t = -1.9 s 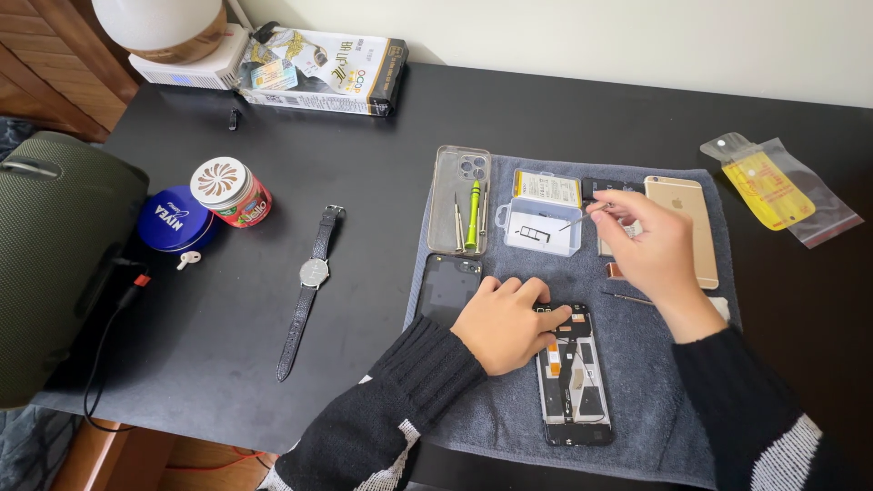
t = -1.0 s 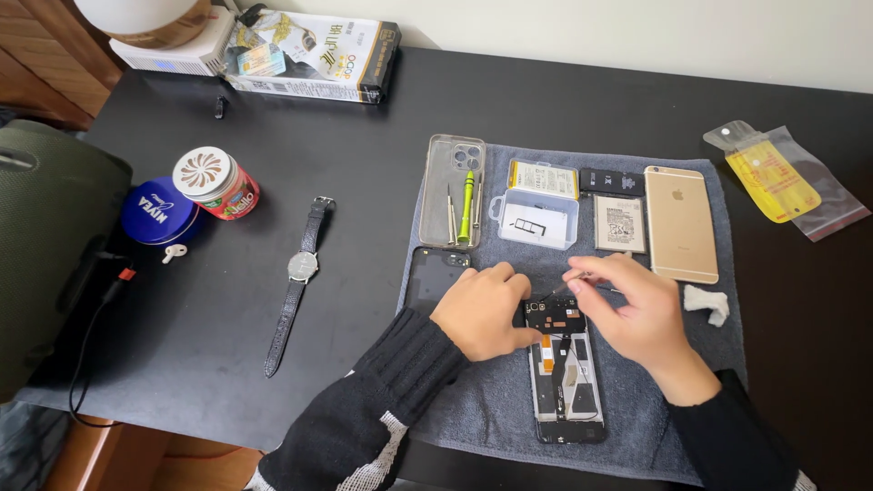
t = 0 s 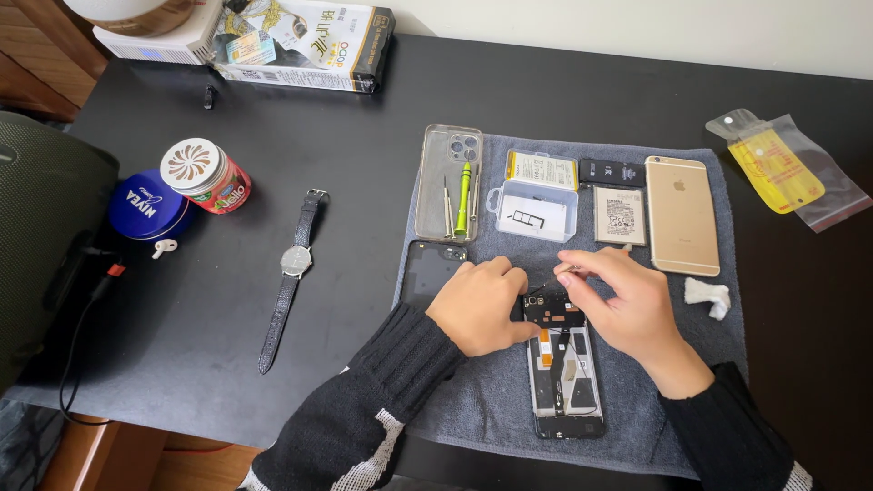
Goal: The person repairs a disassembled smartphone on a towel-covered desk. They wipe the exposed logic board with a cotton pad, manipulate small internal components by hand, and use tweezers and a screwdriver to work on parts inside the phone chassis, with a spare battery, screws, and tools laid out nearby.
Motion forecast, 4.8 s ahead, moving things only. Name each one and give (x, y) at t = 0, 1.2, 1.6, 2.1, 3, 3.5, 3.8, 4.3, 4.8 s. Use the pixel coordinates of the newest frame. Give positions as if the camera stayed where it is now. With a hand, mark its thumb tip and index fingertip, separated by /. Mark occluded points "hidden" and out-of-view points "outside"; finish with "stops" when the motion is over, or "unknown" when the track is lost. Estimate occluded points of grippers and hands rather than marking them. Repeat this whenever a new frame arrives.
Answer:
small silver precision screwdriver: (555, 278) (551, 281) (552, 279) (569, 269) (577, 261) (578, 265) (577, 265) (578, 264) (572, 270)
left hand: (531, 330)/(517, 295) (532, 316)/(518, 295) (522, 304)/(516, 296) (531, 303)/(527, 287) (519, 283)/(528, 284) (527, 287)/(540, 277) (528, 286)/(540, 276) (529, 282)/(542, 276) (530, 295)/(546, 281)
right hand: (567, 273)/(559, 258) (567, 273)/(559, 260) (566, 273)/(561, 257) (581, 264)/(582, 243) (594, 257)/(598, 234) (592, 260)/(597, 239) (593, 260)/(598, 238) (594, 258)/(599, 234) (583, 265)/(604, 248)

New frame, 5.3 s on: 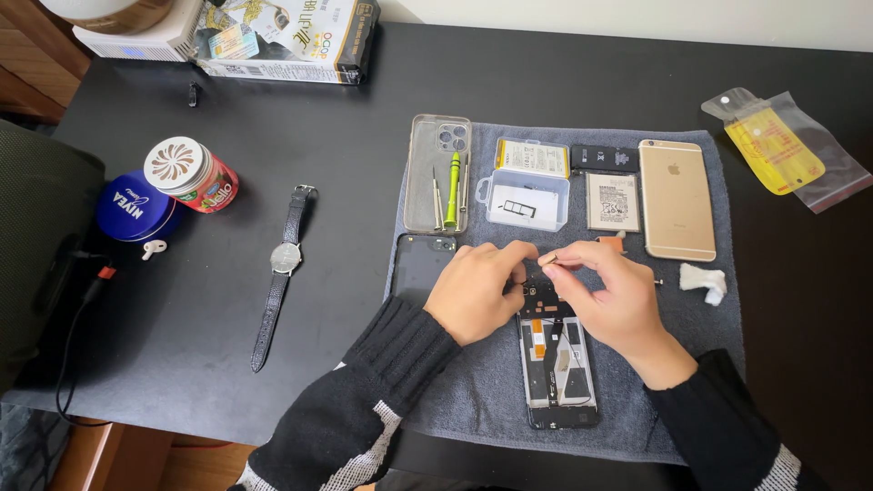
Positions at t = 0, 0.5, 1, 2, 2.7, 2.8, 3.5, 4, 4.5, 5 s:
left hand: (513, 291)/(534, 259) (517, 285)/(525, 275) (511, 281)/(517, 274) (505, 286)/(506, 286) stops
right hand: (549, 265)/(559, 256) (549, 263)/(556, 254) (545, 259)/(549, 248) (539, 260)/(540, 248) stops

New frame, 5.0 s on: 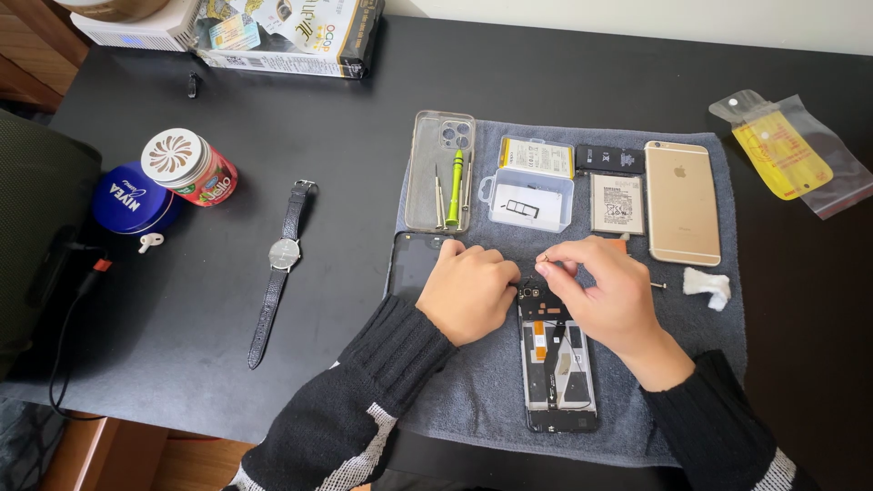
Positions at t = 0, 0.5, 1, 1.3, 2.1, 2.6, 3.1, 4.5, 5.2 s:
small silver precision screwdriver: (539, 265) (550, 265) (605, 211) (584, 187) (563, 181) (569, 181) (589, 209) (583, 241) (629, 234)
left hand: (507, 290)/(509, 287) (508, 291)/(508, 287) (508, 286)/(508, 289) (508, 292)/(507, 287) (509, 292)/(508, 286) (509, 292)/(508, 286) (523, 261)/(510, 259) (537, 264)/(529, 256) (505, 224)/(509, 218)
right hand: (543, 260)/(543, 254) (558, 258)/(563, 249) (622, 209)/(635, 192) (598, 181)/(602, 168) (576, 179)/(576, 169) (585, 179)/(587, 168) (613, 204)/(623, 194) (613, 235)/(623, 218) (654, 229)/(673, 214)

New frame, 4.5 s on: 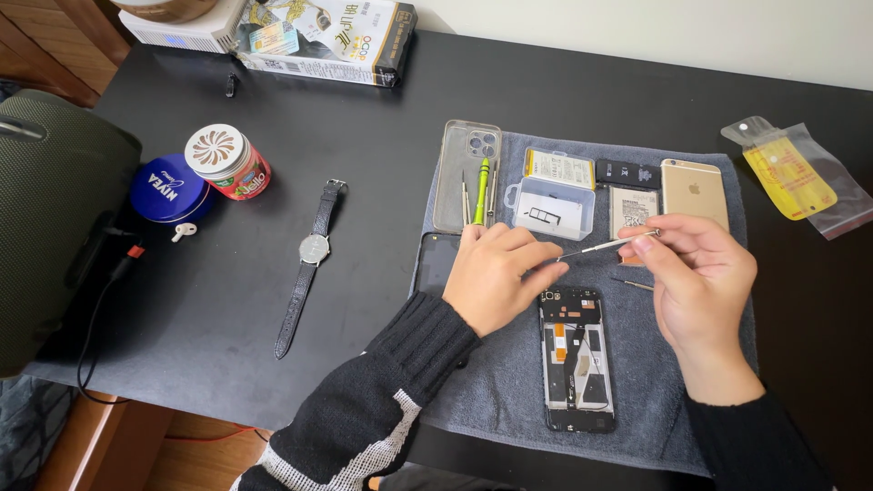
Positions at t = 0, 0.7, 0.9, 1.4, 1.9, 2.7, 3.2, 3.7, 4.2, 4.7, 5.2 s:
small silver precision screwdriver: (608, 245) (652, 241) (645, 245) (633, 260) (591, 296) (587, 293) (588, 293) (586, 294) (589, 295) (606, 279) (612, 278)
left hand: (564, 266)/(556, 258) (534, 227)/(537, 221) (530, 203)/(536, 199) (527, 225)/(532, 223) (541, 286)/(536, 284) (545, 300)/(542, 281) (545, 299)/(541, 281) (545, 299)/(542, 280) (543, 299)/(541, 280) (561, 309)/(543, 305) (557, 301)/(550, 304)
right hand: (638, 240)/(648, 225) (677, 237)/(695, 223) (672, 239)/(689, 227) (652, 257)/(663, 241) (598, 292)/(602, 279) (595, 290)/(598, 278) (597, 291)/(598, 279) (596, 293)/(598, 282) (596, 295)/(596, 285) (619, 279)/(620, 269) (625, 277)/(629, 266)

